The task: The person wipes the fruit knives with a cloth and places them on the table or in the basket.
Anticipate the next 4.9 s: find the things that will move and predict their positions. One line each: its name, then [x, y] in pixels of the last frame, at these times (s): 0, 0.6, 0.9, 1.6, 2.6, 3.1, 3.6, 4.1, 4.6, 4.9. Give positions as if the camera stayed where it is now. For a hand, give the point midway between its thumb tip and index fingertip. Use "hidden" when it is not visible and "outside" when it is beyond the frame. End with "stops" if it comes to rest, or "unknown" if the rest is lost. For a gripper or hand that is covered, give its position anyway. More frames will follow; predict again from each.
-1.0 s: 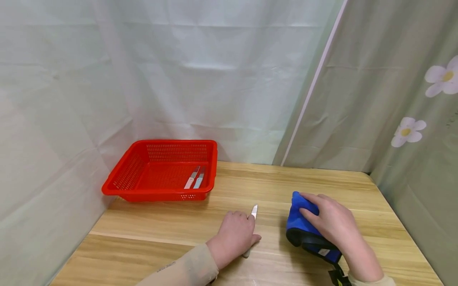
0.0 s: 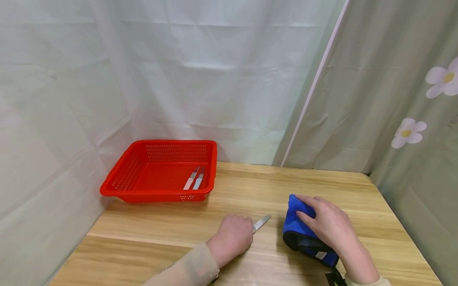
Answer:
fruit knife with pale green handle: [255, 227] [244, 211] [240, 204] [234, 197] [235, 202] stops
blue cloth with black edging: [303, 227] [296, 224] [290, 222] [268, 217] [256, 221] [259, 219] [267, 217] [271, 216] [272, 215] [262, 219]
left hand: [238, 233] [230, 217] [226, 210] [221, 204] stops
right hand: [289, 206] [283, 203] [277, 202] [257, 199] [242, 206] [246, 204] [253, 200] [259, 198] [260, 197] [249, 203]

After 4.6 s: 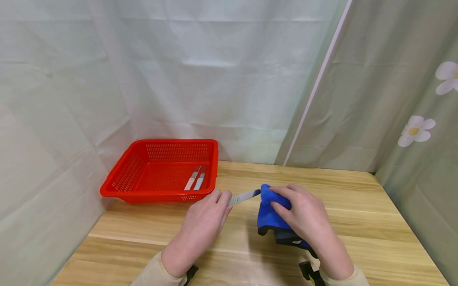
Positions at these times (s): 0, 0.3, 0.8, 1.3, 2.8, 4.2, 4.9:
blue cloth with black edging: [276, 216] [265, 221] [259, 225] [261, 224] [277, 217] [275, 218] [271, 221]
right hand: [263, 198] [252, 204] [244, 210] [247, 207] [265, 199] [262, 199] [256, 203]

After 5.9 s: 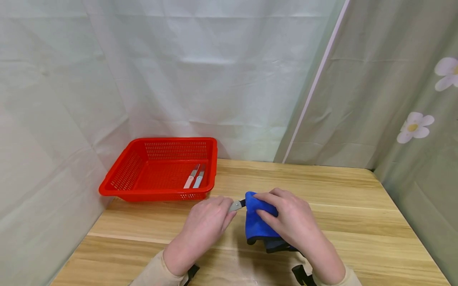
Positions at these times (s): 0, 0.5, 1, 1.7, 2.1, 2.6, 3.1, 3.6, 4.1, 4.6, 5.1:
blue cloth with black edging: [263, 222] [260, 225] [265, 222] [275, 216] [277, 215] [258, 223] [258, 223] [266, 219] [272, 218] [277, 215] [279, 216]
right hand: [247, 205] [245, 209] [250, 205] [262, 198] [264, 196] [244, 207] [244, 207] [252, 202] [259, 199] [265, 196] [267, 197]

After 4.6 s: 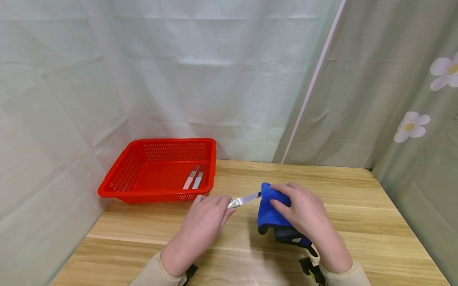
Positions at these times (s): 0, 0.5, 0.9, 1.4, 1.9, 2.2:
fruit knife with pale green handle: [235, 203] [233, 200] [224, 194] [212, 189] [198, 179] [190, 172]
blue cloth with black edging: [276, 214] [278, 215] [279, 218] [276, 220] [265, 217] [260, 218]
left hand: [225, 209] [221, 207] [210, 199] [198, 195] [183, 187] [176, 182]
right hand: [264, 196] [266, 197] [264, 201] [260, 201] [251, 200] [246, 201]

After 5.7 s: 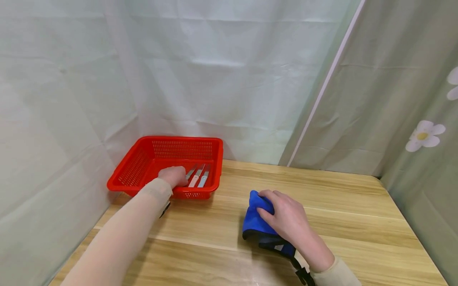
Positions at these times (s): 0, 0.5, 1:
left hand: [177, 186] [177, 186] [175, 176]

